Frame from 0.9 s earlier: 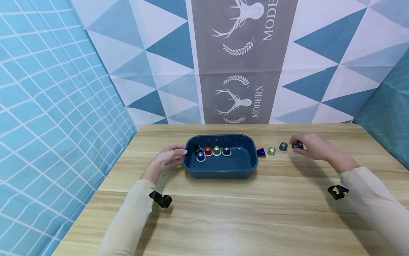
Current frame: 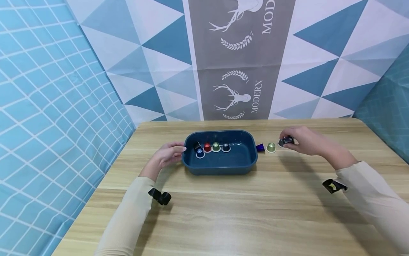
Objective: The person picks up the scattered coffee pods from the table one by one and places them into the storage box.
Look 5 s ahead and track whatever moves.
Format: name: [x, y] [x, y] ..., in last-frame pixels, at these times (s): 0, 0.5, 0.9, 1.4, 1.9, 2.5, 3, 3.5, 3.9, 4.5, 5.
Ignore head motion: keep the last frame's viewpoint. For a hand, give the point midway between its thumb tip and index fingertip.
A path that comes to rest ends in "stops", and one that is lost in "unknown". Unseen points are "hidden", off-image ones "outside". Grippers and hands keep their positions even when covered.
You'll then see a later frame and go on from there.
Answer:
dark gray coffee pod: [288, 140] [280, 142] [270, 141] [249, 141] [232, 139] [219, 138] [212, 137] [208, 140] [209, 145] [211, 153] [211, 153]
right hand: [280, 145] [273, 148] [263, 147] [243, 148] [227, 147] [214, 146] [209, 144] [205, 146] [205, 150] [206, 148] [213, 146]

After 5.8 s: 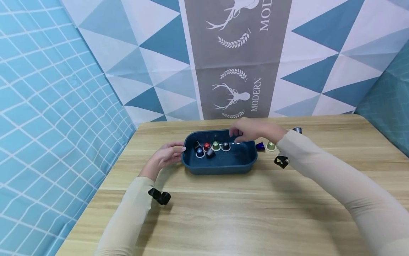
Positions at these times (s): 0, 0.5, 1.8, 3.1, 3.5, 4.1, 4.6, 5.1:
right hand: [230, 140] [242, 139] [275, 138] [278, 143] stops

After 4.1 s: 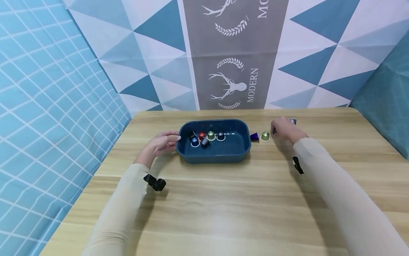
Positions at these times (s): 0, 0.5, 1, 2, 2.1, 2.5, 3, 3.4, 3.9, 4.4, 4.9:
dark coffee pod with white rim: [274, 131] [276, 131] [276, 131] [280, 130] [280, 131] [281, 133] [281, 133] [281, 134] [279, 132] [272, 129] [258, 128]
right hand: [273, 133] [272, 134] [272, 134] [274, 133] [275, 133] [275, 135] [275, 136] [274, 137] [272, 136] [265, 133] [251, 133]

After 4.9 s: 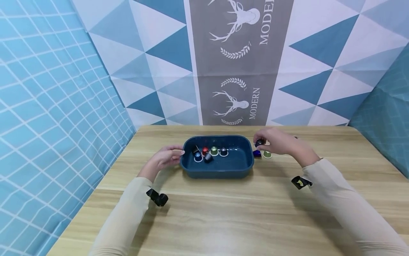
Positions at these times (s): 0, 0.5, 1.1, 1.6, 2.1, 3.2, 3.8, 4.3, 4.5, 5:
dark coffee pod with white rim: [260, 143] [249, 140] [235, 140] [230, 139] [225, 141] [217, 158] stops
right hand: [254, 147] [242, 145] [230, 144] [225, 144] [221, 146] [215, 149] [229, 145] [238, 142] [243, 141] [255, 144]

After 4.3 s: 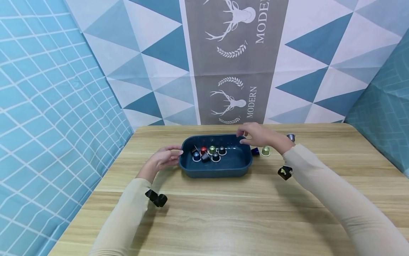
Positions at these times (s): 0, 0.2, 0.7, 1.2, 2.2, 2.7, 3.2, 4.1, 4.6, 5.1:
light green coffee pod: [266, 151] [266, 151] [266, 151] [266, 151] [264, 152] [264, 150] [265, 148] [264, 145] [263, 144] [254, 142]
right hand: [236, 140] [241, 140] [252, 142] [259, 146] [261, 155] [262, 152] [262, 149] [259, 148] [259, 146] [249, 147]

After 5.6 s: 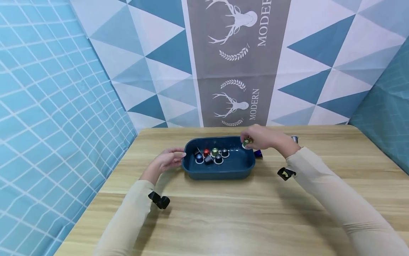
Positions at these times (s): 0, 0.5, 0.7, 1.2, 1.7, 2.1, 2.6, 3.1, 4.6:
light green coffee pod: [247, 142] [236, 138] [233, 138] [227, 140] [228, 150] [231, 156] stops
right hand: [242, 147] [231, 142] [228, 140] [222, 143] [224, 149] [226, 149] [234, 145] [243, 140] [253, 155]

